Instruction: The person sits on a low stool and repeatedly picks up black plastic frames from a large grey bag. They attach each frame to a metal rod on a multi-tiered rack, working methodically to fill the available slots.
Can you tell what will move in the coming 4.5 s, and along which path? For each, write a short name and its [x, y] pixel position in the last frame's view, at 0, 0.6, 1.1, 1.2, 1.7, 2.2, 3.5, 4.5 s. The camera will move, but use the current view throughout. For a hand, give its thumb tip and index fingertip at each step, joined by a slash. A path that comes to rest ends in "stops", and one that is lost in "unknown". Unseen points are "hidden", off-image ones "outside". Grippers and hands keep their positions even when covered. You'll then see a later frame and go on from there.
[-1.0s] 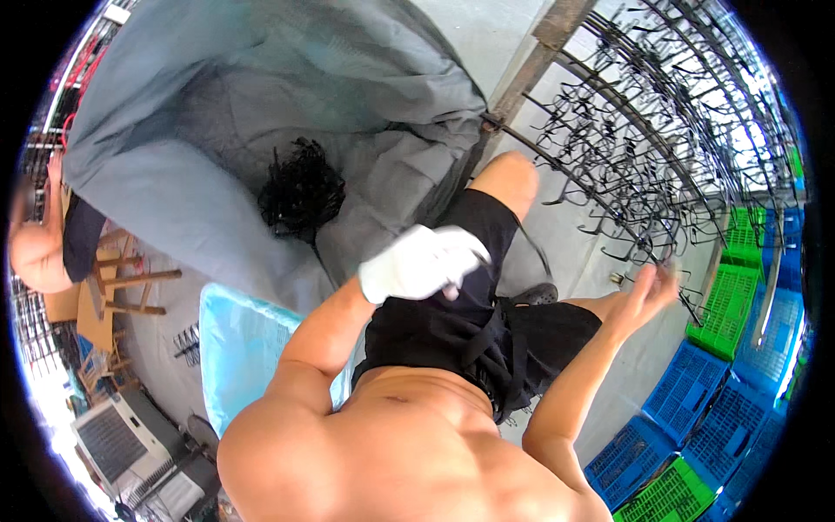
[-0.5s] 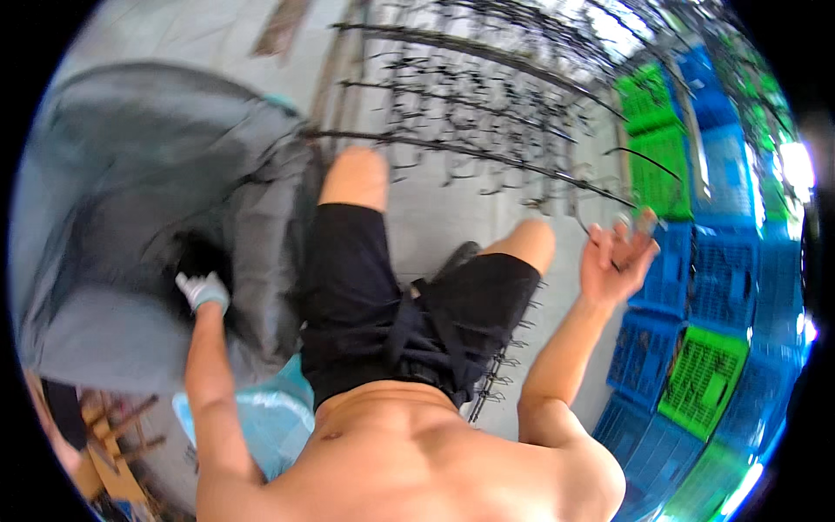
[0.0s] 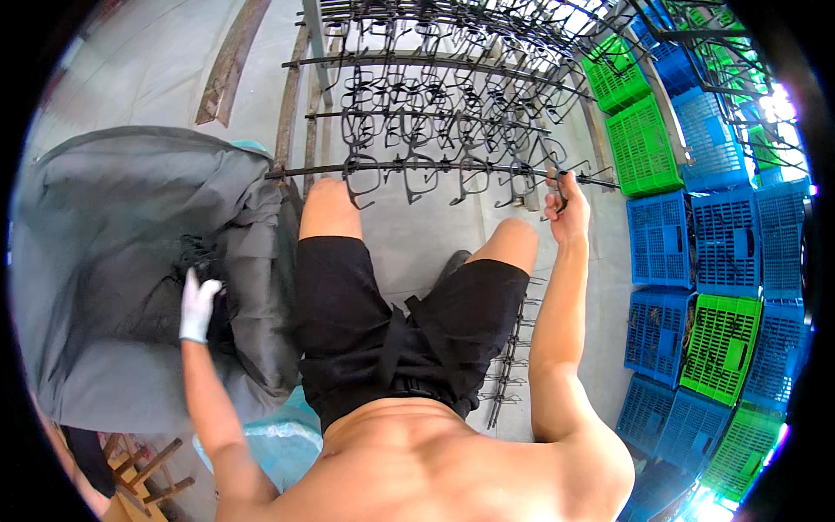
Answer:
black plastic eyeglass frame: hidden hidden [240, 295] [253, 288] [571, 229] [601, 192] [613, 193] [604, 181]
bunch of black eyeglass frames: hidden [210, 283] [217, 291] [220, 283] [202, 264] [221, 259] [212, 226] [217, 241]
left hand: [210, 284]/[203, 263] [220, 299]/[213, 292] [283, 310]/[296, 297] [267, 307]/[261, 303] [214, 291]/[190, 266] [244, 278]/[236, 257] [206, 214]/[209, 209] [208, 223]/[213, 223]
right hand: [571, 172]/[558, 176] [573, 182]/[586, 188] [306, 290]/[285, 286] [309, 278]/[288, 280] [582, 246]/[558, 206] [600, 183]/[588, 187] [632, 213]/[620, 202] [613, 188]/[604, 184]

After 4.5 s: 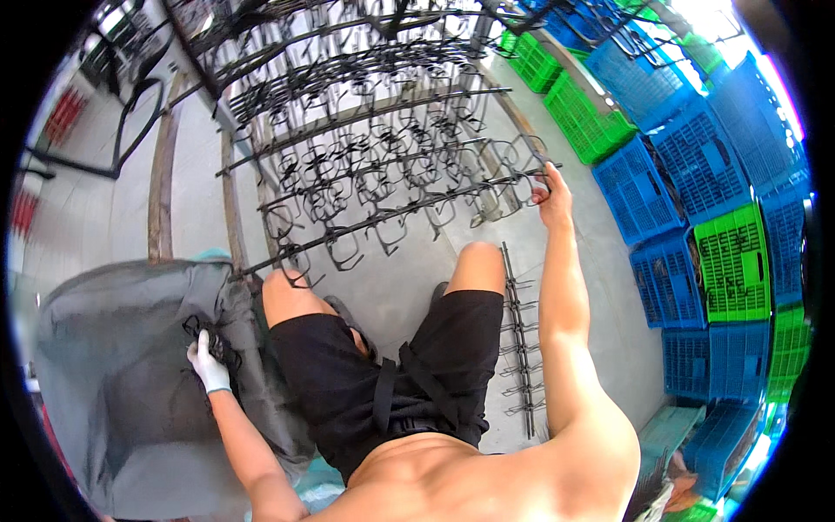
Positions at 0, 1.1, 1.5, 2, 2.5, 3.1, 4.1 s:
black plastic eyeglass frame: [534, 168] [474, 190] stops
black plastic eyeglass frame: hidden hidden hidden [296, 363] [313, 349] [291, 258] [273, 263]
bunch of black eyeglass frames: [211, 343] [282, 364] [279, 382] [276, 393] [212, 404] [228, 362] [302, 427]
left hand: [199, 330]/[204, 329] [301, 365]/[294, 348] [291, 372]/[281, 361] [292, 378]/[285, 371] [228, 378]/[220, 371] [257, 375]/[246, 354] [279, 405]/[307, 381]
right hand: [553, 169]/[545, 169] [303, 317]/[281, 331] [300, 327]/[290, 341] [297, 348]/[294, 352] [322, 329]/[306, 349] [291, 258]/[296, 256] [315, 379]/[297, 372]

